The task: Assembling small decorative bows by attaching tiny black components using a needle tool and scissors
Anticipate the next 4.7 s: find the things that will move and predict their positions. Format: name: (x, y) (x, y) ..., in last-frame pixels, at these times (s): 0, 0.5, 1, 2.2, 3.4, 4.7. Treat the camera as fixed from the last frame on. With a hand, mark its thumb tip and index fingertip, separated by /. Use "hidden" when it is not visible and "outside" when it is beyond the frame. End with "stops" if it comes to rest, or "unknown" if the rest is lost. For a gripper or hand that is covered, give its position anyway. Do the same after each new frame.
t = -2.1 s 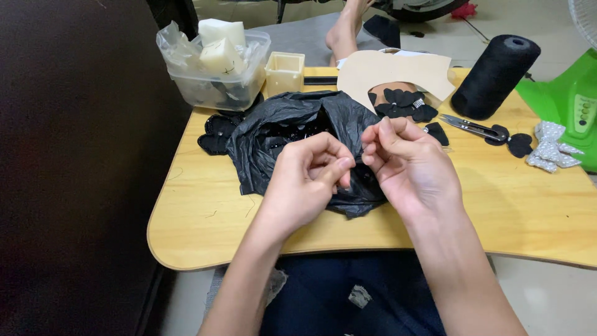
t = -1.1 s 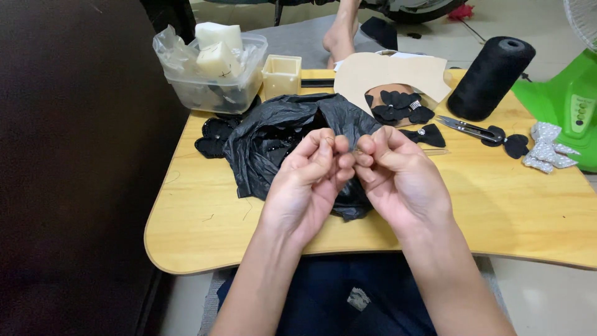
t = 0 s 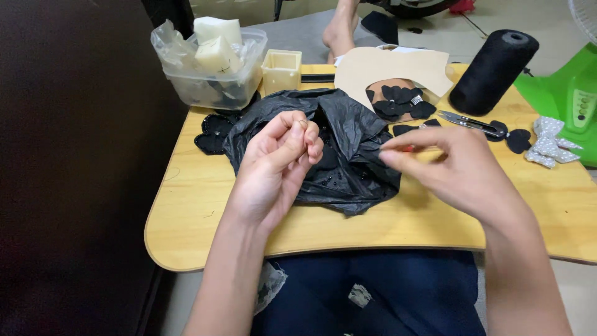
black thread snips: (469, 122) (469, 122) (469, 122) (467, 123) (364, 156) (377, 158)
thin black thread with needle: (343, 140) (334, 136) (362, 139) (334, 155) (344, 149) (359, 157)
left hand: (306, 127)/(303, 130) (323, 133)/(324, 136) (341, 135)/(349, 126) (329, 153)/(332, 156) (339, 138)/(343, 148) (359, 151)/(361, 157)
right hand: (384, 157)/(379, 151) (343, 140)/(345, 141) (365, 138)/(368, 140) (462, 129)/(462, 115) (365, 133)/(354, 166) (376, 137)/(366, 173)

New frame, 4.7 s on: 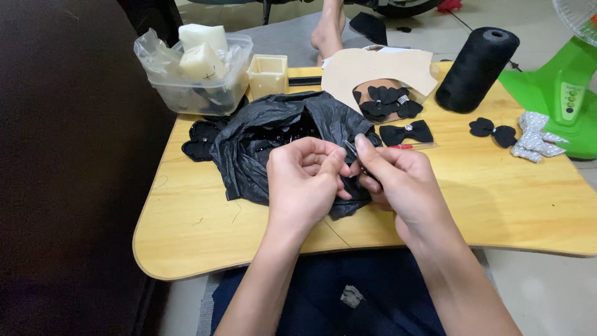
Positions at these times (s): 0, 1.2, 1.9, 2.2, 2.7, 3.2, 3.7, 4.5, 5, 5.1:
black thread snips: (358, 158) (360, 160) (412, 122) (430, 134) stops
left hand: (343, 151)/(346, 157) (344, 155)/(350, 161) (336, 143)/(335, 133) (340, 144)/(332, 131) (321, 144)/(339, 149) (341, 169)/(345, 178) (334, 169)/(345, 173) (339, 166)/(343, 173) (334, 166)/(345, 164) (330, 158)/(338, 155)
right hand: (360, 137)/(352, 172) (352, 141)/(354, 173) (415, 116)/(419, 108) (351, 141)/(344, 136) (349, 131)/(347, 137) (351, 130)/(350, 134) (347, 132)/(341, 126) (343, 164)/(339, 160) (351, 160)/(348, 155) (358, 159)/(351, 155)

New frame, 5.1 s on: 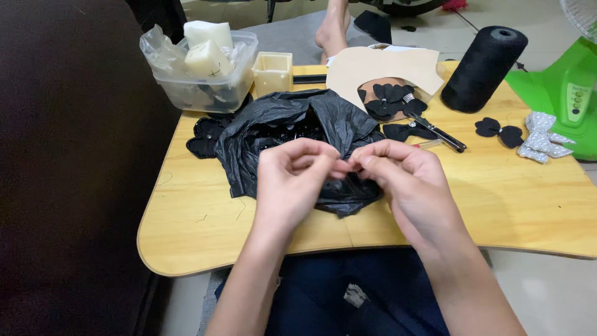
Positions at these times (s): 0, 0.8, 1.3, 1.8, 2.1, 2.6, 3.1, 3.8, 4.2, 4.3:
thin black thread with needle: (347, 161) (352, 150) (354, 148) (365, 152) (368, 150) (368, 151) (357, 141) (344, 131) (331, 137) (331, 137)
left hand: (335, 157)/(342, 154) (319, 143)/(319, 138) (321, 140)/(319, 137) (342, 167)/(349, 163) (342, 134)/(340, 121) (369, 142)/(362, 146) (453, 119)/(449, 126) (278, 126)/(274, 128) (278, 135)/(276, 137) (279, 133)/(277, 136)
right hand: (363, 158)/(356, 154) (370, 154)/(361, 161) (373, 153)/(364, 154) (381, 142)/(368, 139) (376, 143)/(364, 137) (373, 144)/(365, 147) (406, 154)/(407, 133) (393, 135)/(389, 153) (374, 140)/(371, 156) (375, 140)/(371, 157)

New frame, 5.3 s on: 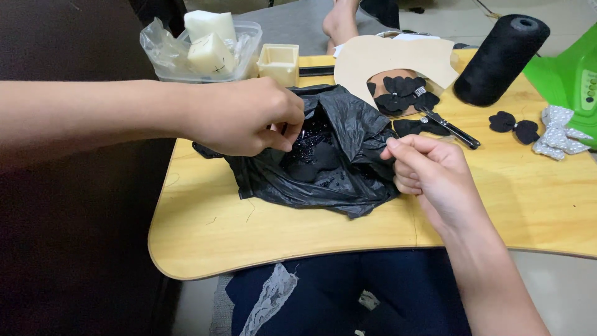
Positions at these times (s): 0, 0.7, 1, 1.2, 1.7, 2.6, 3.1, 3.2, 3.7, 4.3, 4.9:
thin black thread with needle: (340, 143) (330, 143) (372, 130) (374, 128) (373, 140) (367, 148) (363, 154) (360, 150) (373, 165) (391, 160) (416, 181)
left hand: (291, 147)/(282, 143) (262, 141)/(258, 143) (262, 147)/(263, 153) (241, 146)/(237, 148) (241, 148)/(233, 152) (226, 144)/(226, 152) (220, 143)/(218, 149) (230, 145)/(226, 141) (255, 158)/(252, 162) (262, 125)/(255, 124) (346, 102)/(341, 97)
right hand: (390, 143)/(382, 155) (386, 141)/(380, 158) (448, 115)/(444, 126) (477, 116)/(473, 125) (472, 124)/(469, 133) (522, 113)/(500, 126) (515, 109)/(495, 128) (516, 109)/(495, 128) (515, 111)/(499, 132) (484, 113)/(472, 139) (484, 107)/(472, 133)

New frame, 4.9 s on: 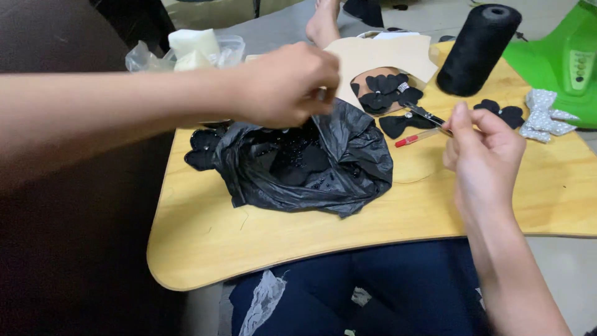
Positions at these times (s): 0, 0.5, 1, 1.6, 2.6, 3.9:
thin black thread with needle: (401, 181) (332, 125) (354, 128) (345, 151) (362, 119) (356, 110)
left hand: (326, 111)/(322, 107) (332, 115)/(329, 121) (327, 110)/(336, 123) (338, 150)/(339, 151) (284, 118)/(285, 125) (278, 117)/(277, 118)
right hand: (460, 104)/(451, 129) (334, 127)/(325, 140) (369, 133)/(352, 146) (359, 142)/(346, 156) (435, 114)/(426, 121) (429, 100)/(421, 103)

